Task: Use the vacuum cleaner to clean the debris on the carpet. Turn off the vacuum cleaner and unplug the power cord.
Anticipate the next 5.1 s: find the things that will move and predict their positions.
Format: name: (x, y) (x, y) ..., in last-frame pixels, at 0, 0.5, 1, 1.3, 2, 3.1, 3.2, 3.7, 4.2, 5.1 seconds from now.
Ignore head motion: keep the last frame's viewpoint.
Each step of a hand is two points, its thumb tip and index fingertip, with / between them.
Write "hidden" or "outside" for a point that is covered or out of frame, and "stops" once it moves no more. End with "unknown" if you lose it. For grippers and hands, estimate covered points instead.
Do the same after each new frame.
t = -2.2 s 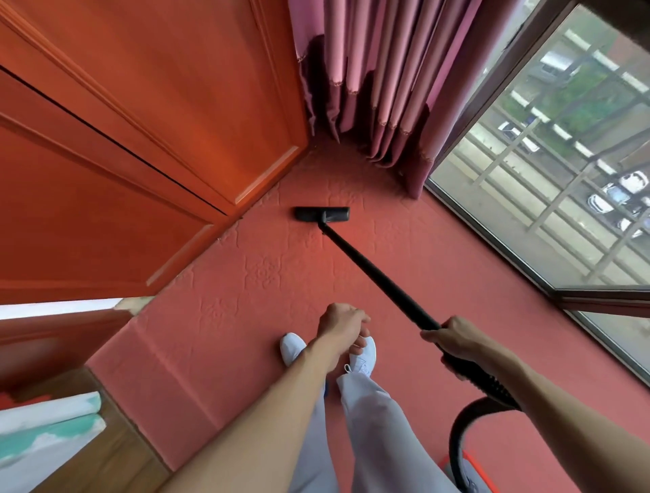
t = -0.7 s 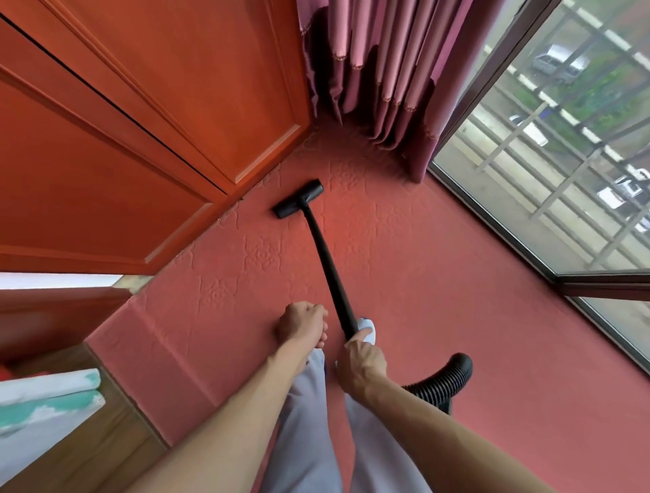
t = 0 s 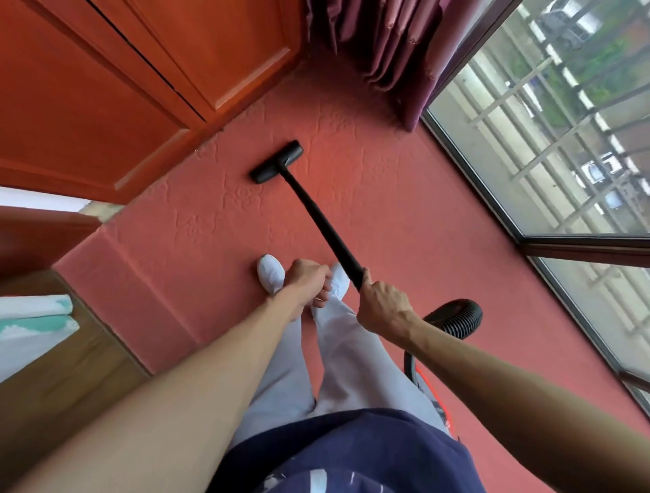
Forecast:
black vacuum wand with floor nozzle and hose: (322, 224) (299, 197) (371, 263) (421, 306) (393, 345) (404, 342) stops
left hand: (326, 275)/(333, 279) (303, 286)/(306, 288) (354, 305)/(356, 312) (380, 359)/(387, 371) (372, 490)/outside outside outside outside outside (447, 443)/(443, 437)
right hand: (371, 300)/(370, 262) (332, 266)/(336, 254) (429, 372)/(437, 376) (454, 473)/(458, 473) outside outside outside outside outside (436, 449)/(432, 450)

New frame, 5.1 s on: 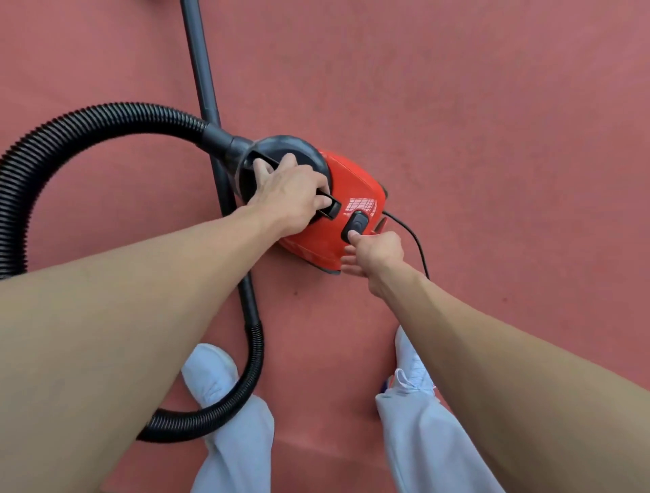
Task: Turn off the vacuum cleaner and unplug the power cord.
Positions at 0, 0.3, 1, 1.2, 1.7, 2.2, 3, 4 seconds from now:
left hand: (333, 191)/(331, 193) (333, 188)/(343, 194) (322, 205)/(339, 184) (315, 229)/(332, 205) unknown

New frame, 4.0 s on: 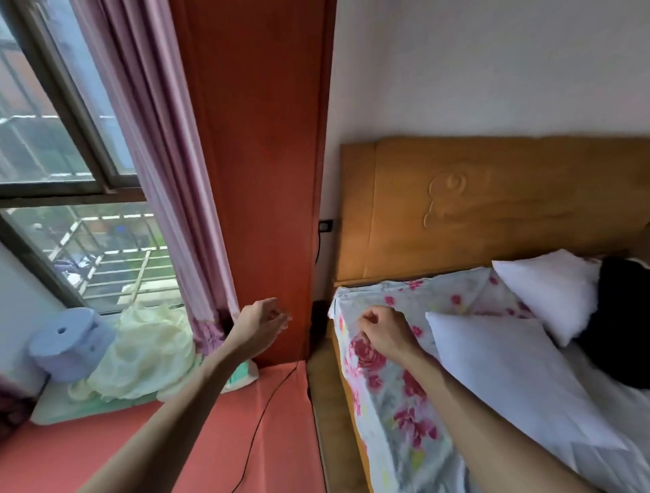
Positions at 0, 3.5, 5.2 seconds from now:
black power cord with plug: (260, 419) (323, 271) outside
left hand: (286, 315)/(284, 323) (330, 247)/(331, 252) outside
right hand: (359, 319)/(359, 330) (321, 253)/(317, 258) outside

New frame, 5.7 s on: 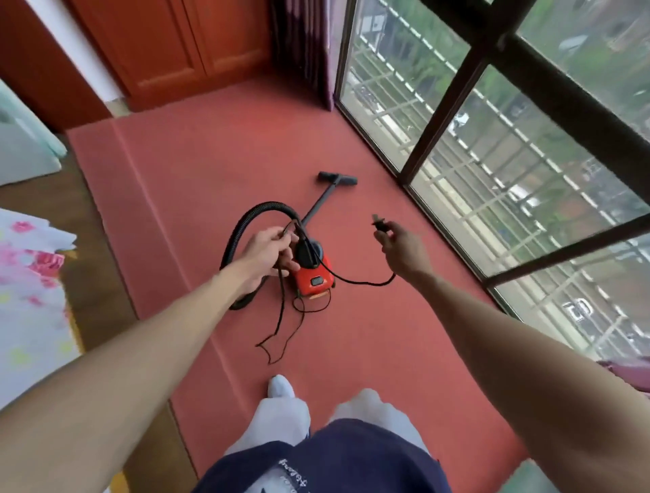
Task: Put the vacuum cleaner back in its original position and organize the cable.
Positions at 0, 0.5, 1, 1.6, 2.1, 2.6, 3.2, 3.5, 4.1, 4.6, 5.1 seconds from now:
black power cord with plug: (325, 267) (294, 189) (257, 187) (279, 229) (284, 262) (290, 275) (301, 268) (306, 265) (284, 252) (286, 260) (290, 253)
left hand: (287, 237)/(298, 241) (213, 137)/(228, 135) (207, 205)/(215, 212) (284, 228)/(292, 234) (267, 270)/(270, 265) (266, 272)/(268, 275) (311, 258)/(309, 267) (312, 259)/(316, 262) (308, 237)/(296, 247) (313, 248)/(302, 250) (312, 244)/(312, 249)
right hand: (376, 231)/(377, 230) (323, 249)/(326, 251) (294, 174)/(292, 176) (273, 194)/(271, 192) (308, 272)/(312, 279) (305, 253)/(313, 258) (305, 248)/(304, 248) (309, 245)/(308, 252) (346, 263)/(346, 267) (322, 244)/(320, 247) (309, 221)/(302, 219)

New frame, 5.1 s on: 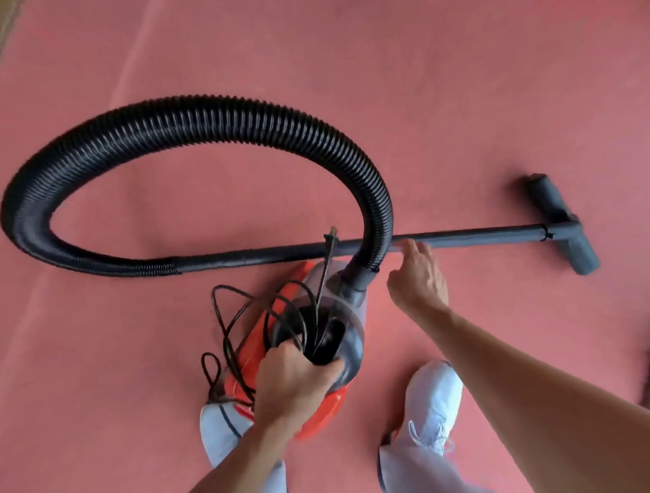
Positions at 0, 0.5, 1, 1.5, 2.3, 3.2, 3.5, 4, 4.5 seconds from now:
red and black vacuum cleaner body: (303, 348) (298, 359) (350, 464) hidden hidden hidden outside outside outside
black vacuum wand with floor nozzle and hose: (396, 243) (382, 257) (435, 257) hidden hidden hidden outside outside outside
black power cord with plug: (264, 317) (256, 320) (274, 331) hidden hidden outside outside outside outside
left hand: (335, 360)/(320, 369) (333, 361)/(313, 371) (374, 404)/(354, 379) unknown
right hand: (404, 271)/(396, 245) (376, 259)/(373, 242) (435, 282)/(438, 261) unknown

